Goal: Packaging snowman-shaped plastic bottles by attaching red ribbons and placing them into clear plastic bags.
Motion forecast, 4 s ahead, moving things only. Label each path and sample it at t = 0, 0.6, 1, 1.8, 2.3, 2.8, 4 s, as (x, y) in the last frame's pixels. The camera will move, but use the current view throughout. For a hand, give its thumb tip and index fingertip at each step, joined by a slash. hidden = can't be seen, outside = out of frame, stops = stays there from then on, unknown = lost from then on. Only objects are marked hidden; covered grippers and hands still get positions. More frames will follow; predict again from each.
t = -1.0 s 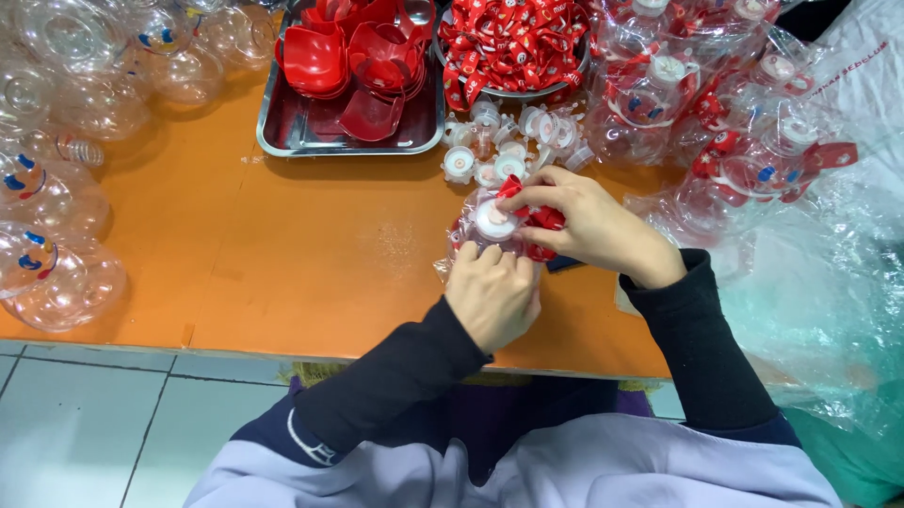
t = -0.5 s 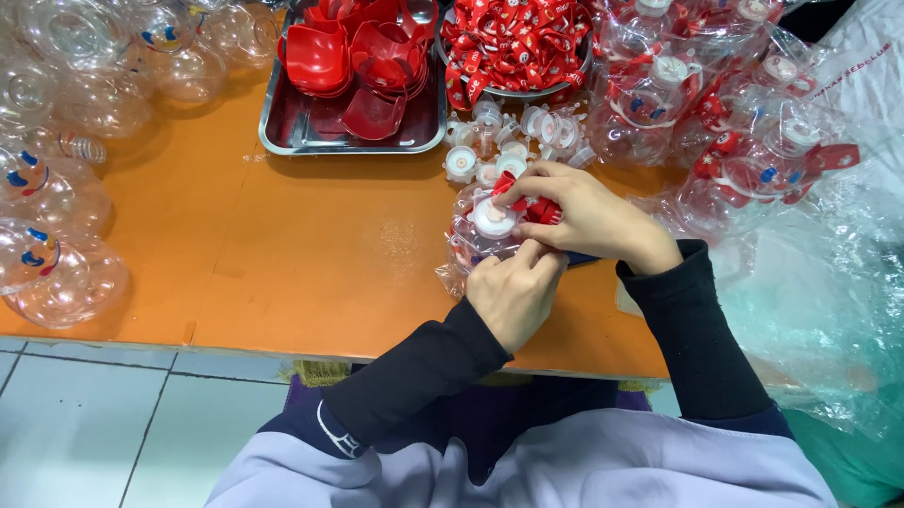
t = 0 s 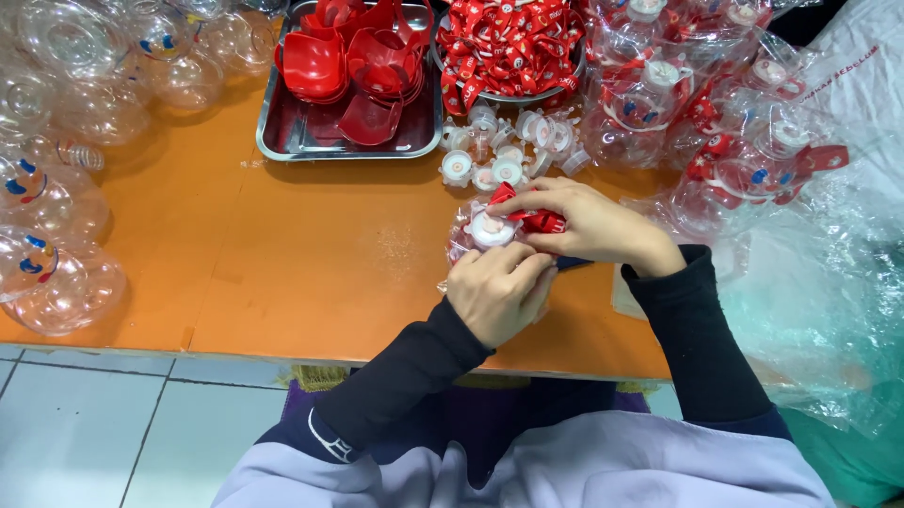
clear bagged snowman bottle with red ribbon: (493, 238) (510, 256) (515, 262) (508, 249) (490, 249) (501, 238) (496, 244)
left hand: (546, 263)/(547, 259) (484, 206)/(486, 199) (508, 213)/(510, 200) (491, 186)/(475, 195) (487, 167)/(489, 160) (507, 159)/(511, 147) (491, 191)/(483, 170)
right hand: (526, 242)/(496, 214) (559, 238)/(549, 186) (545, 211)/(542, 161) (544, 189)/(530, 169) (523, 209)/(519, 203) (528, 210)/(522, 176) (505, 170)/(504, 196)

